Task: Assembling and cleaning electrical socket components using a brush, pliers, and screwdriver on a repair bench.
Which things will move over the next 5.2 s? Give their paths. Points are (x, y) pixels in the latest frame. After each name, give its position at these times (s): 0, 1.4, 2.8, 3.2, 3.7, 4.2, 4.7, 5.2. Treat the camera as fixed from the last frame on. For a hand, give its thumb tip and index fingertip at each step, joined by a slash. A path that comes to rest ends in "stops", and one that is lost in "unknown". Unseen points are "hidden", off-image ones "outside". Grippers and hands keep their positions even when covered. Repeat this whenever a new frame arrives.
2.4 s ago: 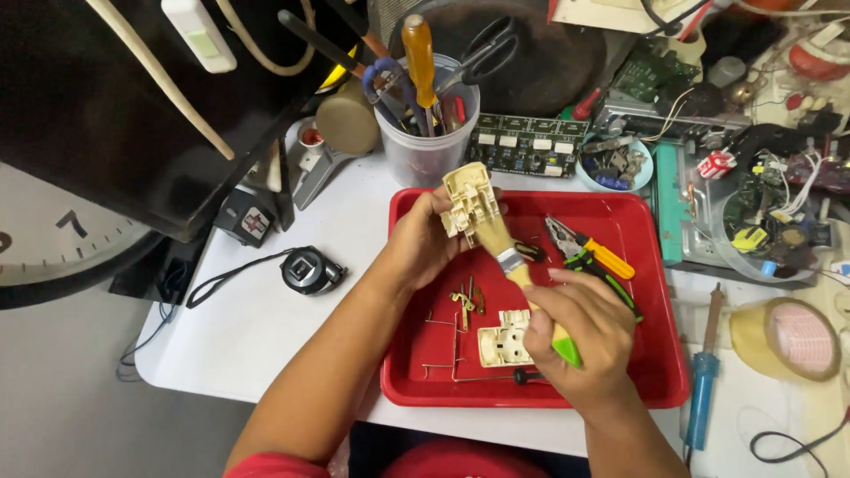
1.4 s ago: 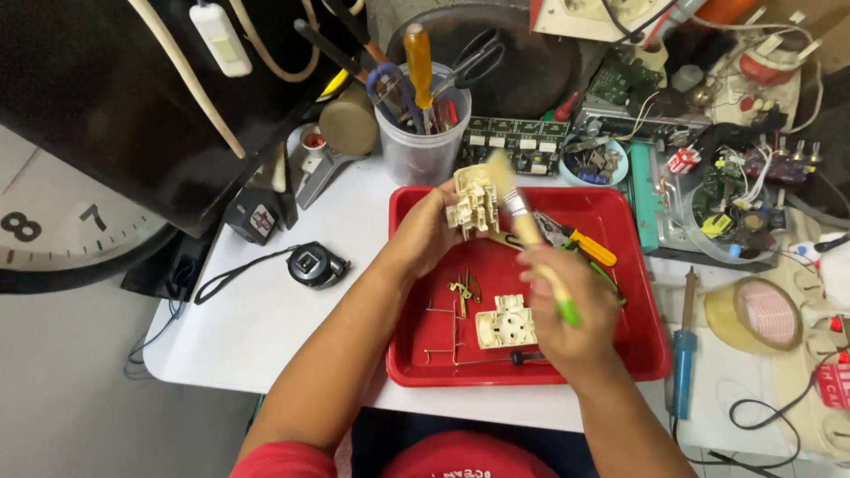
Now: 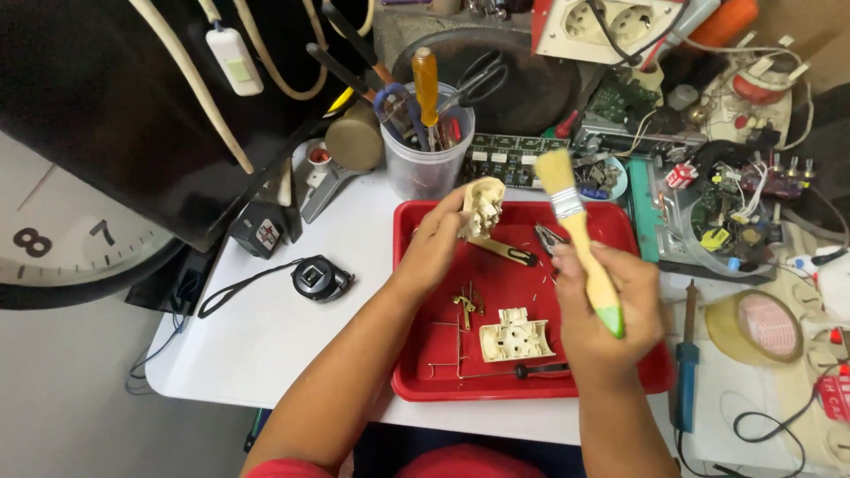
cream socket housing with ribbed interior: (482, 208) (488, 215) (481, 212) (479, 226) stops
wooden paintbrush with green tip: (580, 242) (547, 255) (564, 266) (587, 244) (527, 310) (566, 292) (613, 323) (562, 311)
left hand: (463, 215)/(486, 182) (473, 222)/(497, 187) (472, 195)/(486, 214) (478, 200)/(502, 230) (465, 207)/(509, 224) (465, 212)/(495, 229) (461, 208)/(508, 231) (459, 204)/(507, 218)
right hand: (564, 258)/(586, 251) (547, 258)/(534, 246) (580, 275)/(558, 263) (602, 272)/(579, 244) (557, 332)/(516, 313) (586, 324)/(553, 308) (652, 368)/(616, 323) (563, 314)/(551, 299)

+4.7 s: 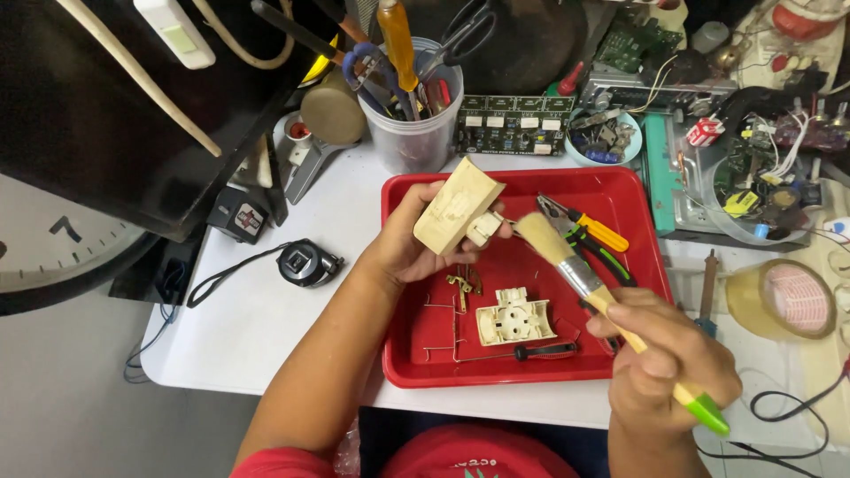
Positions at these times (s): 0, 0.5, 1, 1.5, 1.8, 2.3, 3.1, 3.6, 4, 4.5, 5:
cream socket housing with ribbed interior: (460, 207) (468, 206) (461, 182) (469, 176) (469, 176) (473, 177) (463, 208) (461, 203) (464, 206) (470, 205) (471, 211)
wooden paintbrush with green tip: (615, 315) (558, 300) (628, 288) (600, 280) (574, 277) (570, 269) (597, 269) (602, 241) (569, 236) (565, 247) (554, 259)
left hand: (448, 185)/(503, 207) (446, 179)/(502, 191) (430, 161)/(484, 168) (457, 179)/(467, 167) (464, 184)/(466, 166) (463, 180)/(470, 165) (449, 174)/(480, 178) (451, 174)/(472, 173) (458, 180)/(476, 178) (472, 191)/(481, 177) (478, 194)/(489, 184)
right hand: (657, 370)/(620, 312) (558, 305)/(546, 286) (667, 298)/(625, 279) (633, 290)/(591, 271) (521, 271)/(495, 234) (523, 249)/(514, 212) (607, 268)/(578, 256) (604, 216)/(579, 226) (563, 217)/(548, 227) (561, 226)/(546, 209) (507, 236)/(501, 229)

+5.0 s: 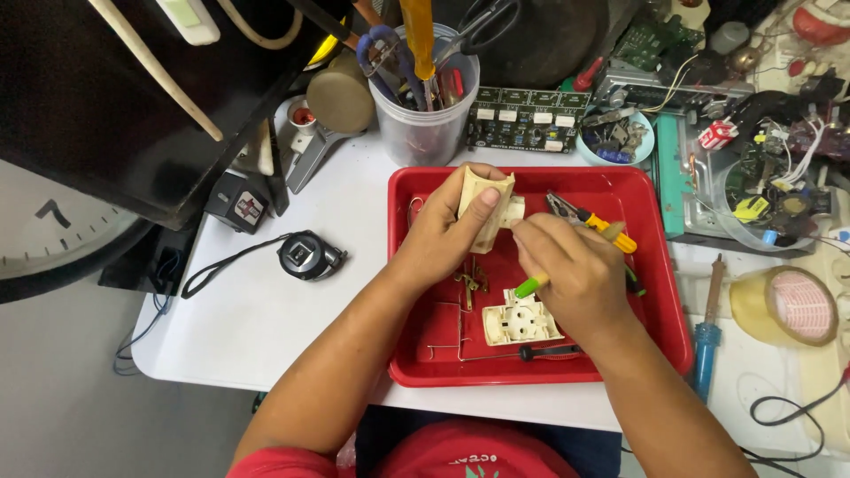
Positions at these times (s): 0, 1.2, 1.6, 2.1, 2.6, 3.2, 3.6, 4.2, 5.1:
cream socket housing with ribbed interior: (486, 208) (489, 218) (490, 217) (495, 216) (489, 214) (463, 209) (461, 208) (477, 220) (474, 212)
wooden paintbrush with green tip: (568, 260) (580, 255) (569, 260) (562, 256) (579, 252) (602, 265) (599, 266) (599, 266) (626, 265)
left hand: (495, 191)/(506, 181) (490, 189)/(508, 195) (502, 195)/(514, 197) (513, 208)/(520, 203) (500, 193)/(511, 179) (463, 164)/(500, 174) (471, 175)/(495, 171) (467, 165)/(520, 174) (454, 156)/(514, 161)
right hand: (520, 235)/(515, 228) (539, 239)/(540, 239) (518, 239)/(516, 242) (515, 239)/(517, 244) (537, 235)/(543, 237) (552, 238)/(559, 243) (560, 239)/(566, 248) (579, 251)/(568, 236) (637, 268)/(623, 247)

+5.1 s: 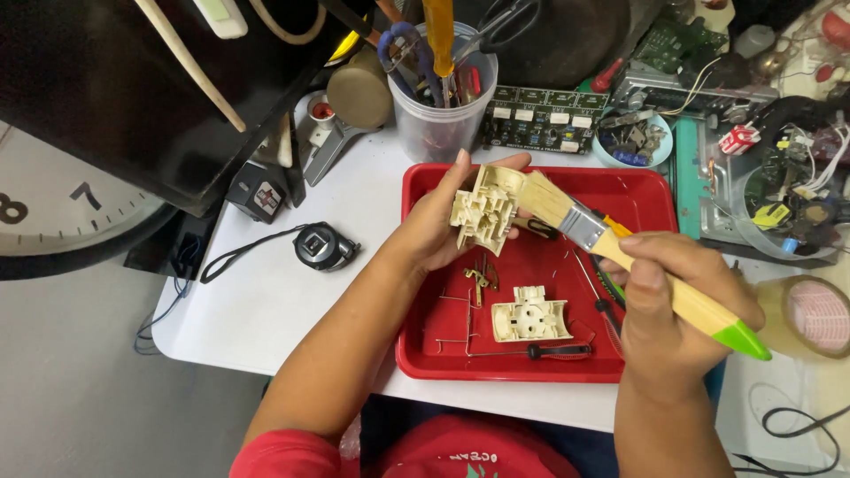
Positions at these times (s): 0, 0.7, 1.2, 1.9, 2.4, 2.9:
cream socket housing with ribbed interior: (487, 208) (485, 204) (484, 203) (486, 208) (483, 235) (489, 235)
wooden paintbrush with green tip: (637, 264) (625, 263) (549, 280) (722, 271) (692, 303) (681, 308)
left hand: (470, 152)/(529, 160) (462, 150)/(522, 155) (460, 150)/(512, 157) (488, 185)/(497, 173) (497, 198)/(497, 210) (505, 205)/(490, 216)
right hand: (648, 267)/(635, 247) (625, 248)/(622, 242) (517, 270)/(523, 274) (746, 287)/(727, 255) (702, 321)/(688, 296) (684, 322)/(673, 299)

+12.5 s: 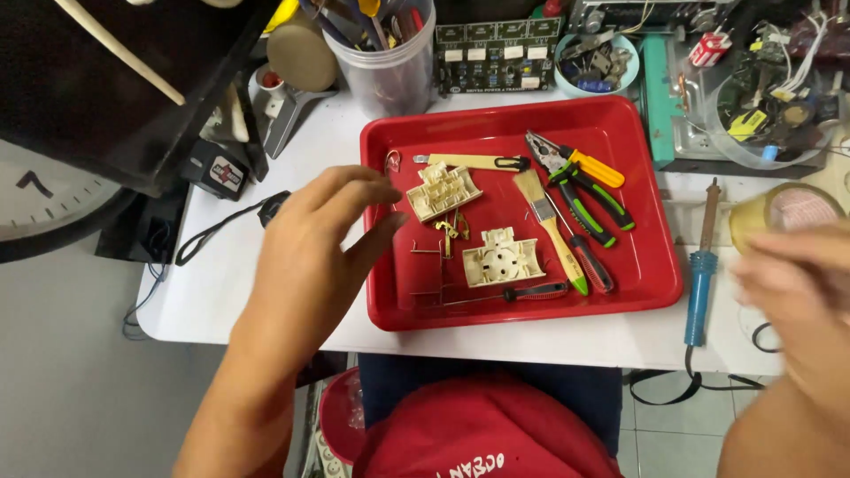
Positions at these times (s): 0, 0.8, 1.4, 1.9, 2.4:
left hand: (399, 223)/(392, 207) (416, 252)/(423, 259) (383, 192)/(384, 182) (418, 191)/(417, 178) (438, 182)/(435, 176)
right hand: (700, 244)/(701, 211) (594, 159)/(587, 134) unknown

